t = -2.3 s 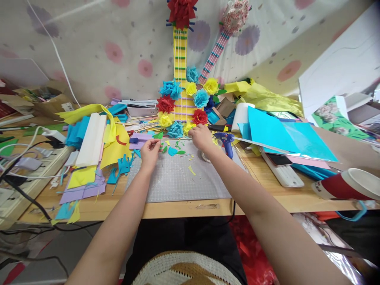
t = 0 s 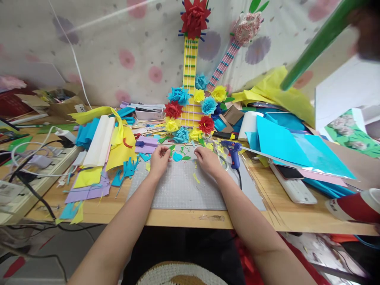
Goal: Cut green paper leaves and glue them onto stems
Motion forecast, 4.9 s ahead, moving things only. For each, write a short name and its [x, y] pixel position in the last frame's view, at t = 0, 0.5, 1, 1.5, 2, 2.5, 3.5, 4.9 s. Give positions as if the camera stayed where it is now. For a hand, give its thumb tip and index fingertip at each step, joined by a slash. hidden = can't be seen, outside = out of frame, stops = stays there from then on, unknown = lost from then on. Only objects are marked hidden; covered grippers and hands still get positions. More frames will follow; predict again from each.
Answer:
thin wire stem: [185, 154] [185, 155] [183, 153] [185, 154] [186, 153] [189, 152] [190, 154] [184, 145]
left hand: [172, 150]/[169, 150] [176, 156]/[175, 154] [175, 153]/[174, 152] [179, 156]/[176, 155] [179, 154]/[176, 154] [183, 153]/[183, 153] [188, 156]/[183, 155] [163, 141]/[163, 143]
right hand: [197, 153]/[195, 155] [195, 156]/[194, 157] [194, 154]/[192, 155] [195, 154]/[192, 156] [196, 153]/[194, 155] [196, 153]/[195, 155] [197, 155]/[198, 157] [205, 147]/[204, 149]

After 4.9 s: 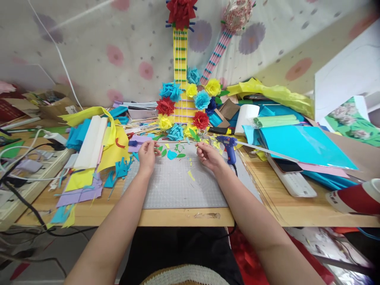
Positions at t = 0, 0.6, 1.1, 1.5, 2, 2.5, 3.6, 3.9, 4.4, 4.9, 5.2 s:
blue hot glue gun: [229, 144] [229, 144] [229, 144] [229, 144] [229, 144] [229, 144] [232, 140] [233, 139] [216, 142] [202, 152] [200, 152]
thin wire stem: [176, 142] [178, 153] [178, 153] [178, 153] [179, 153] [180, 153] [173, 155] [175, 157] stops
left hand: [154, 140]/[155, 142] [177, 150]/[173, 154] [176, 149]/[172, 157] [174, 147]/[174, 156] [176, 149]/[174, 158] [182, 154]/[180, 155] [172, 155]/[169, 155] [176, 159]/[171, 158] stops
right hand: [197, 144]/[197, 146] [181, 155]/[182, 158] [181, 157]/[182, 160] [182, 156]/[183, 159] [182, 156]/[184, 159] [178, 156]/[181, 158] unknown

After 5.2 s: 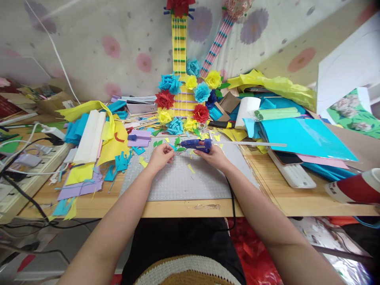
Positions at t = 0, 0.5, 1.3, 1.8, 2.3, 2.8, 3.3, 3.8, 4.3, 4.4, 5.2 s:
blue hot glue gun: [201, 145] [200, 145] [199, 147] [234, 135] [231, 138] stops
right hand: [194, 151]/[195, 150] [194, 151]/[196, 150] [195, 153]/[195, 151] [226, 137]/[230, 140] [225, 147]/[238, 147] [181, 142]/[183, 145] [180, 143]/[184, 146] [182, 142]/[185, 144] [183, 141]/[185, 143] [183, 141]/[184, 143] [182, 142]/[186, 140]

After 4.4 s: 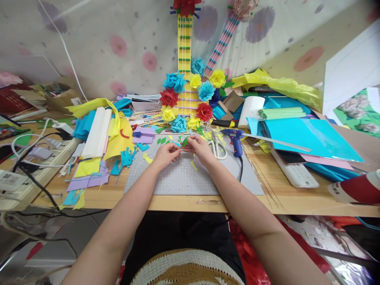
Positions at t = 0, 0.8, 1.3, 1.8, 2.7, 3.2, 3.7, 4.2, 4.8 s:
green paper leaf: [185, 142] [184, 139] [164, 139] [155, 139] stops
thin wire stem: [182, 146] [181, 145] [162, 142] [152, 144] [153, 144] hidden hidden hidden hidden
left hand: [182, 151]/[180, 151] [181, 148]/[179, 148] [159, 140]/[159, 141] [152, 146]/[151, 146] [149, 144]/[149, 145] [174, 146]/[174, 144] [172, 147]/[174, 140] [175, 148]/[178, 145] [172, 144]/[172, 146]
right hand: [186, 138]/[188, 140] [186, 139]/[189, 137] [188, 140]/[191, 139] [193, 139]/[193, 141] [193, 141]/[193, 144] [186, 146]/[184, 146] [189, 144]/[188, 145] [188, 144]/[185, 145] [186, 149]/[187, 148]

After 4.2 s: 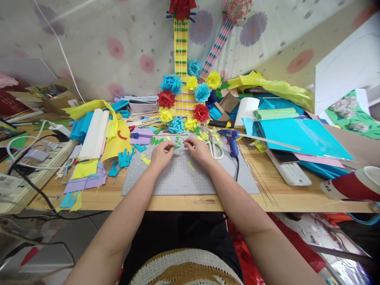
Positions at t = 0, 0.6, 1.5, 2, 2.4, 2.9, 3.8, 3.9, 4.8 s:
thin wire stem: [179, 145] [176, 143] [178, 147] [177, 144] [170, 141] [166, 141] [167, 141] [168, 141] [165, 138]
left hand: [172, 149]/[175, 146] [169, 145]/[169, 146] [177, 151]/[178, 150] [168, 145]/[168, 145] [162, 141]/[161, 141] stops
right hand: [185, 145]/[183, 146] [183, 150]/[184, 149] [179, 148]/[181, 145] [184, 149]/[185, 147] [191, 137]/[188, 137] [186, 134]/[182, 135] [226, 121]/[230, 120] [230, 120]/[238, 122] [183, 145]/[181, 148]

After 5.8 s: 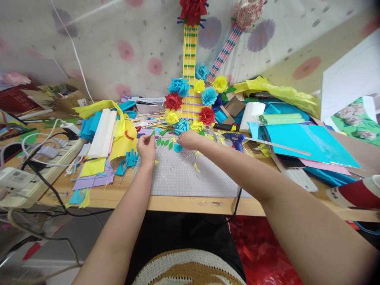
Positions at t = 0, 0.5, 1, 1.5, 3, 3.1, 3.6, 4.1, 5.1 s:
blue hot glue gun: [236, 139] [236, 139] [236, 139] [237, 141] [199, 146] [199, 146] [198, 147] [198, 147] [239, 136]
thin wire stem: [164, 138] [181, 146] [183, 152] [181, 151] [178, 148] stops
left hand: [154, 134]/[152, 138] [180, 149]/[176, 150] [180, 146]/[178, 150] [179, 147]/[177, 147] [176, 146]/[174, 148] stops
right hand: [184, 144]/[182, 145] [187, 144]/[187, 145] [191, 153]/[192, 152] [230, 153]/[239, 160] [193, 151]/[195, 151] [192, 151]/[194, 151] [191, 152]/[193, 150] [192, 152]/[193, 150] [230, 138]/[233, 143]

